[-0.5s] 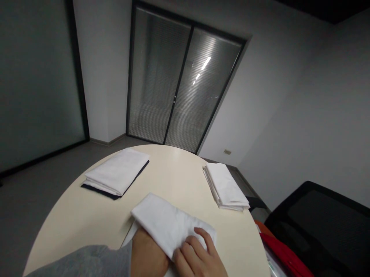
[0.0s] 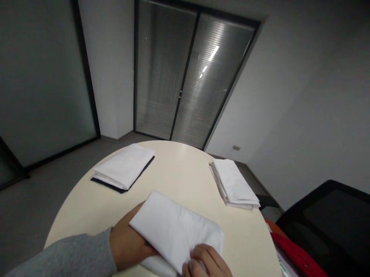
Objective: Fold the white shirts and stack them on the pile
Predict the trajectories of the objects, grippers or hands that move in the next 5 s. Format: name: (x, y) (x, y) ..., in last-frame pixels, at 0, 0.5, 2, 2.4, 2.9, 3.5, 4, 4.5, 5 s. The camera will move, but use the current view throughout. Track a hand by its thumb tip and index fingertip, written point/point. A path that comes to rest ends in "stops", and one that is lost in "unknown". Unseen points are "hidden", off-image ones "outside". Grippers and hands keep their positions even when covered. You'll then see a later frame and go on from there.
white shirt: (177, 233) (181, 239) (171, 221) (172, 229) (172, 229) (174, 229) (175, 216) (177, 216) (177, 221)

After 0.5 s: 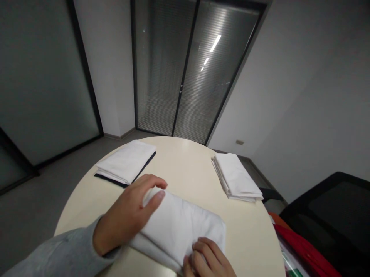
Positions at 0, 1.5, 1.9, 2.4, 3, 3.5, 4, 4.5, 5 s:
white shirt: (179, 229) (173, 213) (174, 221) (174, 221) (176, 220) (177, 209) (179, 209) (178, 213) (175, 217)
left hand: (164, 190)/(167, 186) (175, 223)/(180, 210) (172, 192)/(175, 187) (169, 201)/(171, 187) (141, 227)/(149, 204) (170, 162)/(172, 153) (156, 194)/(153, 178) (153, 205)/(150, 184) (145, 211)/(141, 194)

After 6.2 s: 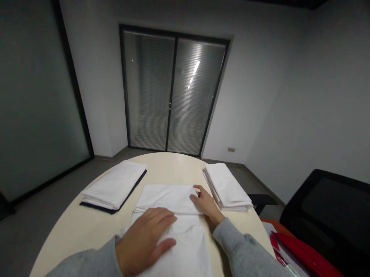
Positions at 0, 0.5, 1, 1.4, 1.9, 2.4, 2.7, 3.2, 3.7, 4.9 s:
white shirt: hidden (177, 225) (172, 229) (163, 244) (162, 243) (162, 246) (161, 243) (155, 247) (161, 247) outside
left hand: (171, 242)/(177, 220) (179, 262)/(181, 228) (175, 251)/(177, 221) (148, 217)/(158, 196) (138, 211)/(144, 210) (145, 228)/(145, 226) (151, 244)/(153, 231) (152, 249)/(158, 218) outside outside

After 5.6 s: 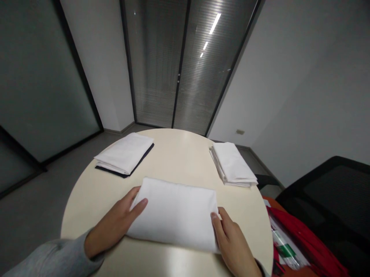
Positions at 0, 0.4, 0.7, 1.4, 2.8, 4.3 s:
white shirt: (176, 214) (177, 215) (177, 209) (177, 209) (237, 175) (254, 143)
left hand: (148, 198)/(151, 189) (146, 202)/(150, 186) (174, 216)/(181, 192) (157, 186)/(156, 175) (152, 176)/(156, 177) (153, 193)/(159, 188)
right hand: (213, 214)/(209, 215) (215, 221)/(212, 205) (187, 213)/(186, 189) (189, 205)/(189, 190) (234, 152)/(230, 147) (257, 143)/(253, 140)

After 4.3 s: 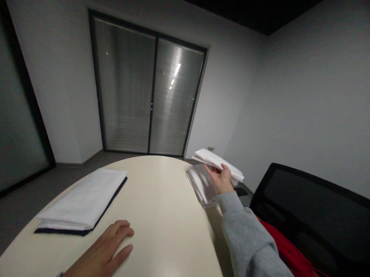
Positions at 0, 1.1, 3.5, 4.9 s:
white shirt: (219, 164) (211, 183) stops
white shirt: (86, 199) (86, 199) (149, 208) (155, 208)
right hand: (221, 163)/(218, 161) (183, 175)/(184, 168) (177, 196)/(175, 190) (158, 231)/(155, 209)

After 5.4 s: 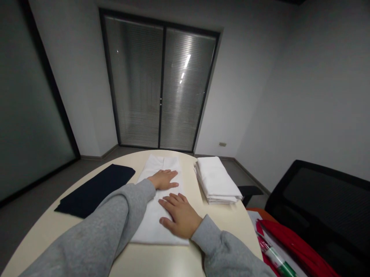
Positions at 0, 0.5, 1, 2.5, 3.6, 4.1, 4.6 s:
white shirt: (157, 200) (157, 204) (139, 247) (138, 244) (152, 216) stops
left hand: (178, 186)/(179, 175) (171, 186)/(176, 174) (132, 263)/(151, 225) unknown
right hand: (160, 223)/(158, 202) (157, 233)/(150, 222) outside (195, 242)/(189, 223) unknown

